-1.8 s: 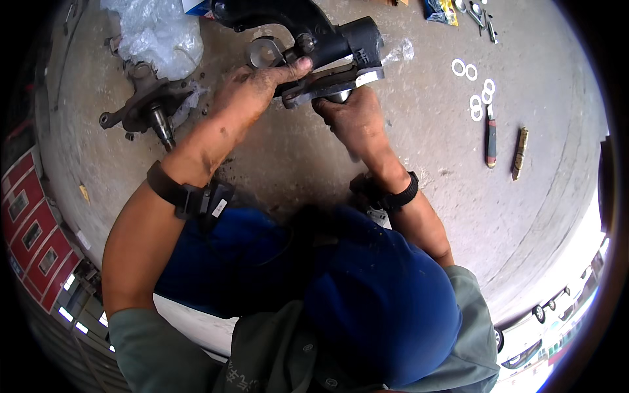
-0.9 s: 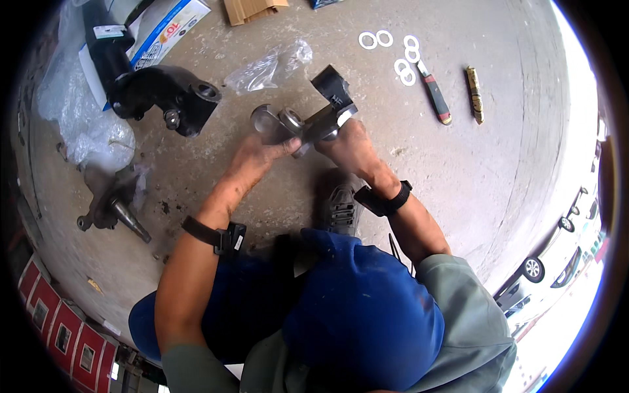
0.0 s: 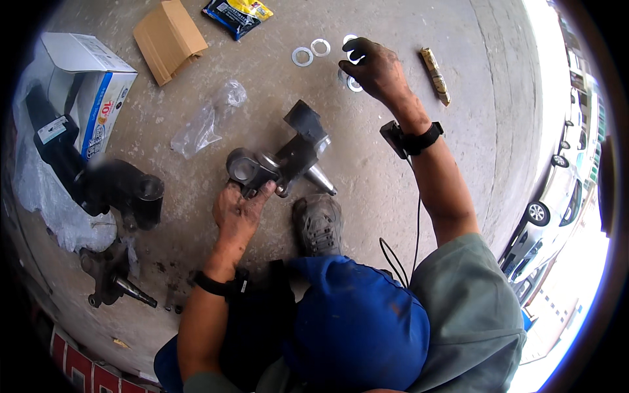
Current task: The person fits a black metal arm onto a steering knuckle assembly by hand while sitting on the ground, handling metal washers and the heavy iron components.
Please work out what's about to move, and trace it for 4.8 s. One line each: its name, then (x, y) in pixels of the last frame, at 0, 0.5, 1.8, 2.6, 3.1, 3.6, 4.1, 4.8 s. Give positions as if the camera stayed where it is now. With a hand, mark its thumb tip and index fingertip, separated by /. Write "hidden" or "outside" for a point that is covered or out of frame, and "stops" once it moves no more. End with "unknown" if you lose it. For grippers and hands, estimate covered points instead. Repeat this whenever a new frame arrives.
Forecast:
thin metal washer: (320, 47) (331, 44) (309, 56) (341, 54) (335, 53) stops
thin metal washer: (356, 56) (356, 56) (356, 56) (356, 56) (356, 56) (356, 56) (336, 71) (301, 82)
right hand: (343, 62)/(349, 48) (324, 50)/(329, 34) (304, 65)/(315, 47) (349, 52)/(344, 46) (355, 41)/(345, 28) (357, 59)/(364, 43) (340, 68)/(334, 61) (310, 81)/(297, 66)

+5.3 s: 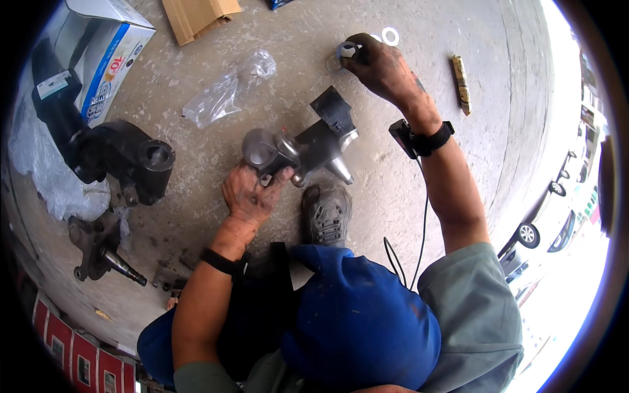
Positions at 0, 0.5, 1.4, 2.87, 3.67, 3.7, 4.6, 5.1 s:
thin metal washer: (334, 63) (335, 64) (338, 66) hidden (375, 84) (374, 83) (370, 74) hidden
thin metal washer: (346, 51) (343, 44) (339, 51) hidden hidden hidden hidden (378, 70)
right hand: (349, 60)/(351, 44) (341, 66)/(354, 44) (339, 70)/(340, 65) (341, 52)/(350, 41) (381, 82)/(388, 78) (384, 83)/(391, 81) (379, 70)/(368, 52) (305, 109)/(287, 103)

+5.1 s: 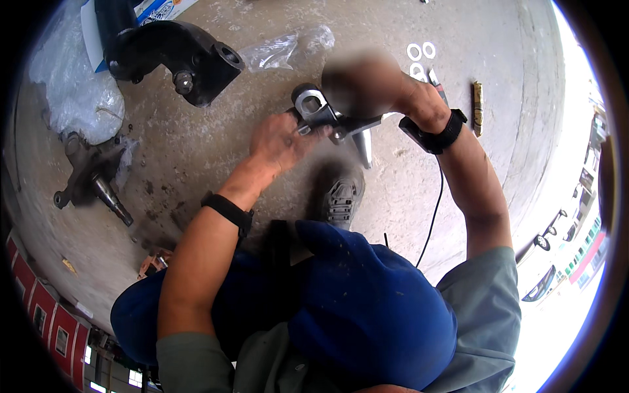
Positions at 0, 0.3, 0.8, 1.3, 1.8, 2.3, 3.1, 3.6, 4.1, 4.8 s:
thin metal washer: hidden hidden hidden hidden (347, 101) (338, 116) (381, 112) (367, 91) hidden hidden
round steel thrust bearing: hidden hidden hidden hidden (361, 100) (364, 110) (391, 104) (381, 85) (344, 95) (338, 101)
steel kingpin: (304, 129) (305, 128) (299, 127) (298, 128) hidden hidden hidden hidden (285, 135) (293, 130)
left hand: (329, 134)/(312, 127) (322, 135)/(306, 127) (302, 137)/(296, 129) (300, 141)/(294, 123) (361, 119)/(327, 88) (332, 112)/(319, 91) (359, 135)/(374, 96) (338, 112)/(328, 60) (283, 136)/(269, 108) (302, 135)/(289, 121)
right hand: (347, 88)/(332, 79) (345, 106)/(335, 93) (346, 115)/(331, 96) (358, 92)/(337, 60) (354, 125)/(351, 76) (357, 133)/(364, 92) (380, 131)/(355, 97) (365, 115)/(355, 77) (341, 108)/(330, 92) (344, 114)/(331, 102)

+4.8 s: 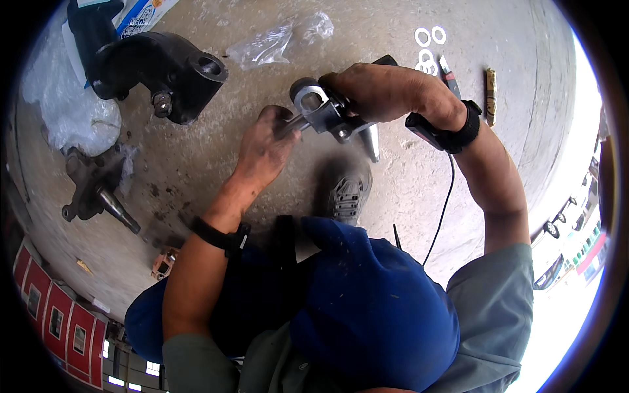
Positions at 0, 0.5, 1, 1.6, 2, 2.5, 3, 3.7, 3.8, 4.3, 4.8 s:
black steering knuckle with spindle: (341, 120) (341, 120) (346, 116) (350, 113) (340, 107) (308, 136) (272, 115) (271, 114) (274, 114) (282, 115) (286, 113)
round steel thrust bearing: (337, 98) (334, 98) (198, 138) stops
left hand: (302, 131)/(289, 116) (308, 135)/(293, 122) (306, 129)/(296, 129) (302, 133)/(293, 130) (292, 132)/(288, 126) (268, 150)/(273, 128) (216, 144)/(221, 127) (203, 142)/(207, 131) (203, 142)/(208, 130) (214, 144)/(217, 131) (218, 147)/(218, 138)
right hand: (347, 107)/(333, 95) (340, 109)/(331, 96) (364, 112)/(357, 88) (389, 134)/(401, 115) (348, 133)/(345, 120) (308, 162)/(305, 147) (268, 157)/(265, 139) (258, 156)/(259, 141) (258, 155)/(258, 141) (265, 158)/(265, 145) (267, 157)/(271, 146)

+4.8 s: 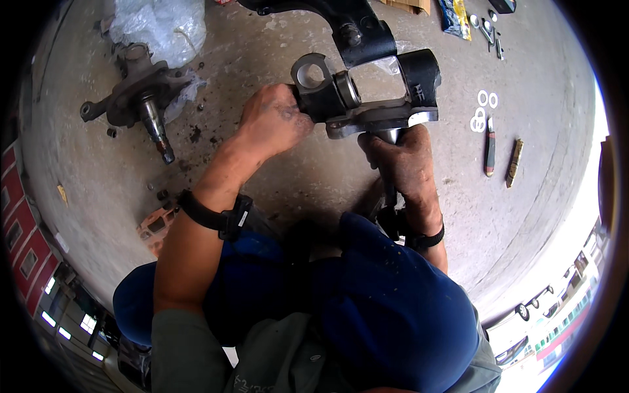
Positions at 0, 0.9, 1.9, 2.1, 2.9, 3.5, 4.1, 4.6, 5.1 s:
black steering knuckle with spindle: (374, 114) (377, 108) (368, 104) (362, 107) (348, 105) (345, 96) (346, 100) (330, 90) (331, 85)
left hand: (303, 116)/(304, 108) (306, 116)/(301, 112) (293, 105)/(295, 99) (293, 107)/(301, 95) (279, 111)/(282, 97) (272, 118)/(266, 120) (287, 107)/(277, 121) (272, 103)/(271, 109) (268, 103)/(266, 108)
right hand: (364, 138)/(366, 131) (366, 133)/(371, 127) (358, 116)/(359, 106) (357, 123)/(357, 115) (351, 129)/(354, 128) (342, 113)/(341, 101) (345, 115)/(342, 106) (336, 104)/(340, 102) (335, 100)/(339, 97)

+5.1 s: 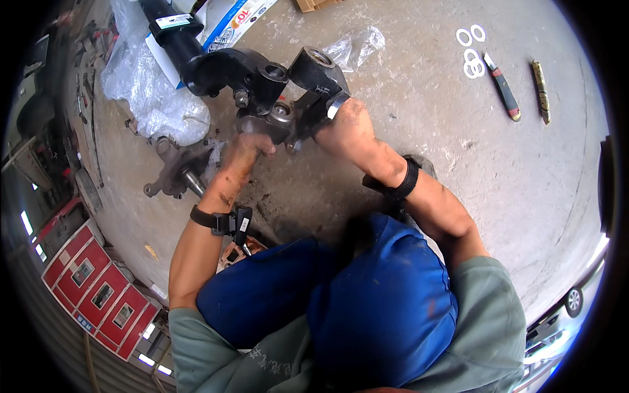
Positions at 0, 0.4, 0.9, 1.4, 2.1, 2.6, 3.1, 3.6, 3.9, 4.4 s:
black steering knuckle with spindle: (307, 110) (308, 120) (308, 114) (314, 117) (323, 116) stops
left hand: (266, 146)/(267, 150) (266, 146)/(271, 153) (264, 141)/(268, 149) (268, 141)/(269, 149) (277, 141)/(276, 146) (272, 103)/(288, 109) (266, 97)/(287, 99) (268, 96)/(285, 99) (270, 95)/(284, 97) (261, 97)/(280, 96)
right hand: (312, 122)/(317, 117) (316, 148)/(330, 144) (317, 132)/(328, 126) (318, 138)/(329, 130) (321, 137)/(334, 134) (325, 127)/(328, 113) (322, 121)/(323, 109) (322, 126)/(324, 114) (321, 124)/(323, 115) (329, 134)/(327, 121)

